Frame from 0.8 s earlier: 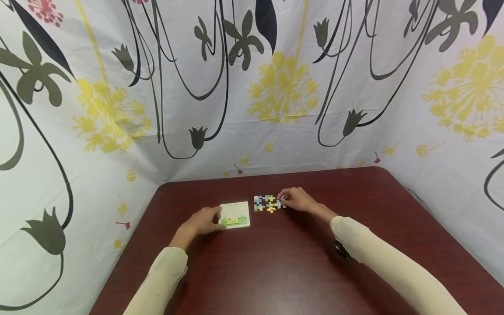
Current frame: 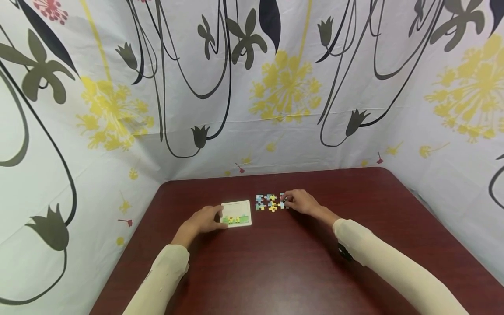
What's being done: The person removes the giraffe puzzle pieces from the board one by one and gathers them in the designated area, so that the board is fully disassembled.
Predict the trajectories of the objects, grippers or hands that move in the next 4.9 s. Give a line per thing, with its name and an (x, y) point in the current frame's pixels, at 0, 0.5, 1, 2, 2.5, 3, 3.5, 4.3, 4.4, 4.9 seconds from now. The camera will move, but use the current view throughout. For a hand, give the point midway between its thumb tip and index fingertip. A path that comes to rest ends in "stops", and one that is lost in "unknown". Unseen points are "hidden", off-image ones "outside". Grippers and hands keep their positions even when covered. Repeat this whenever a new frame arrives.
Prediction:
green corner puzzle piece with a yellow spot: (225, 220) (225, 220) (225, 220) (225, 220) (226, 219) (226, 219) (227, 219) (250, 211) (254, 211) (261, 216)
right hand: (288, 203) (287, 202) (272, 202) (237, 216) (232, 218) (233, 217) (233, 213) (256, 206) (260, 206) (267, 211)

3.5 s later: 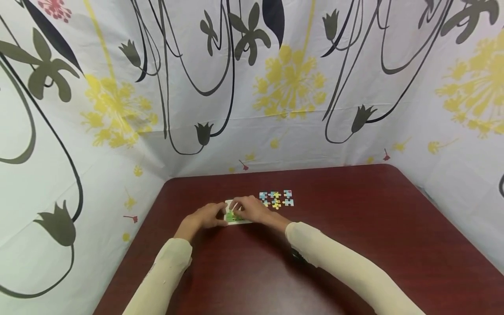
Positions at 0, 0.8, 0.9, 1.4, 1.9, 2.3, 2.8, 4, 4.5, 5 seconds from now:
green corner puzzle piece with a yellow spot: (231, 216) (254, 209) (257, 209) (265, 213) stops
yellow and green giraffe puzzle piece: (238, 217) (238, 217) (238, 217) (238, 217) (238, 217) (238, 217) (238, 217) (237, 217) (248, 212) (267, 206)
right hand: (237, 211) (260, 203) (263, 204) (271, 208) (269, 208) (257, 210) (248, 215) (245, 216) (256, 210) (275, 204)

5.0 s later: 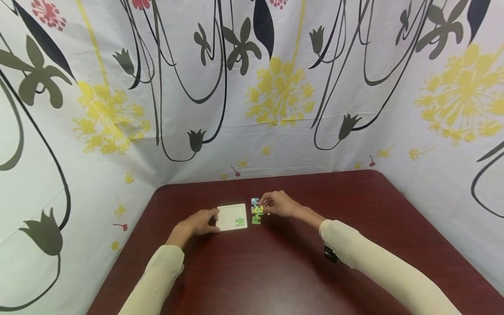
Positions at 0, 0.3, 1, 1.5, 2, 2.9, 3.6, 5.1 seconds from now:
yellow and green giraffe puzzle piece: (259, 211) (262, 213) (267, 219) stops
green corner puzzle piece: (240, 221) (240, 221) (240, 221) (240, 221) (240, 221) (239, 221) (239, 220) (272, 212)
right hand: (266, 208) (272, 210) (276, 217) (274, 215) (262, 214) (244, 218) (245, 220) (278, 208)

